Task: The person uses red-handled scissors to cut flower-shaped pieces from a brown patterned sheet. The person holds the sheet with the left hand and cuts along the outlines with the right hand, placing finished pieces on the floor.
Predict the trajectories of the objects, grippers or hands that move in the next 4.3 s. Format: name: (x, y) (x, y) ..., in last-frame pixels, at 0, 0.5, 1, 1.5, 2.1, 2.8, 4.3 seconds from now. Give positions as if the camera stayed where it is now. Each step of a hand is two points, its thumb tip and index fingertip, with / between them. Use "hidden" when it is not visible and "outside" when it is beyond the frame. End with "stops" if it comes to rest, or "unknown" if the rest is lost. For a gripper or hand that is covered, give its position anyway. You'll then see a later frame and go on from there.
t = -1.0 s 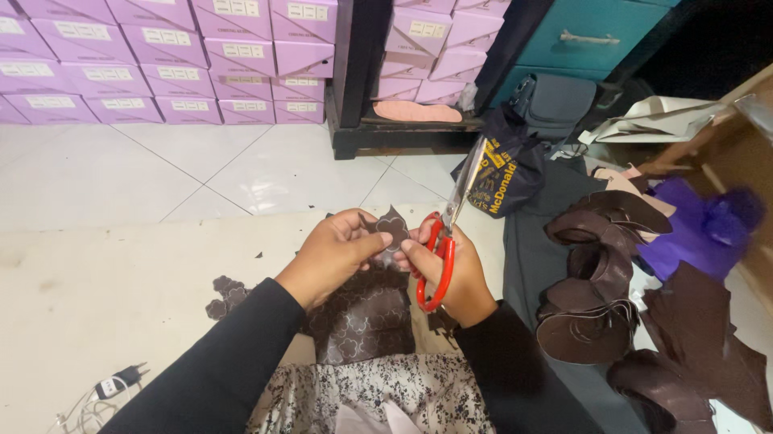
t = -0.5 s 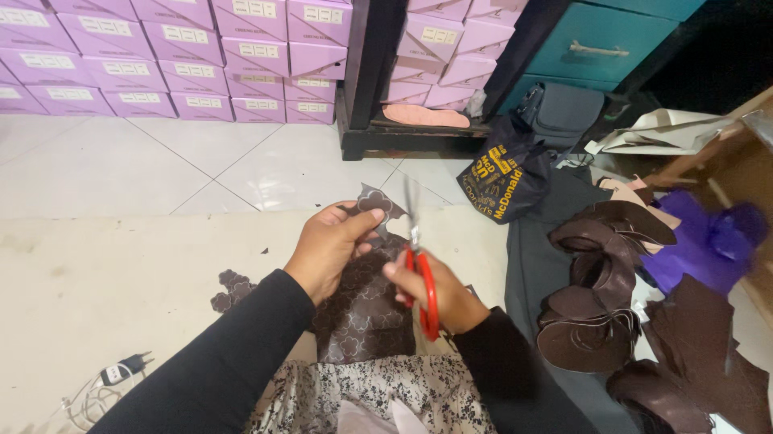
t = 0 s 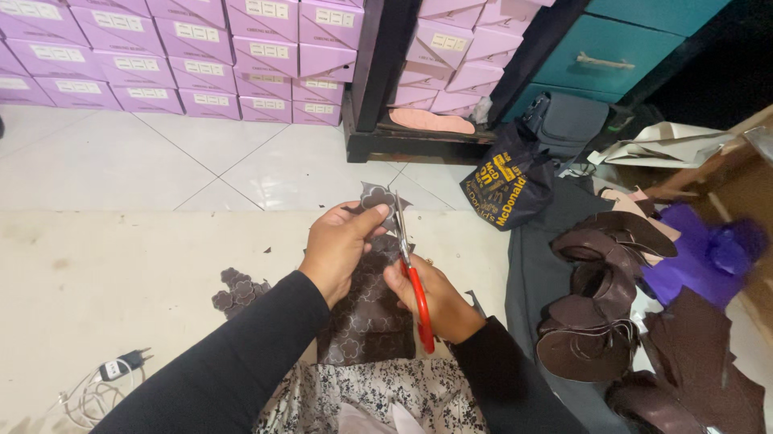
small brown patterned sheet piece: (380, 206) (393, 207) (389, 204) (387, 205) (384, 207) (383, 219) (388, 228)
left hand: (382, 209)/(381, 208) (395, 212)/(392, 209) (391, 211)/(382, 206) (389, 211)/(379, 207) (386, 213)/(381, 209) (382, 219)/(382, 220) (389, 221)/(392, 223)
right hand: (390, 270)/(400, 286) (400, 262)/(402, 278) (398, 253)/(395, 276) (400, 256)/(405, 284) (402, 263)/(410, 289) (400, 267)/(404, 290) (401, 260)/(400, 283)

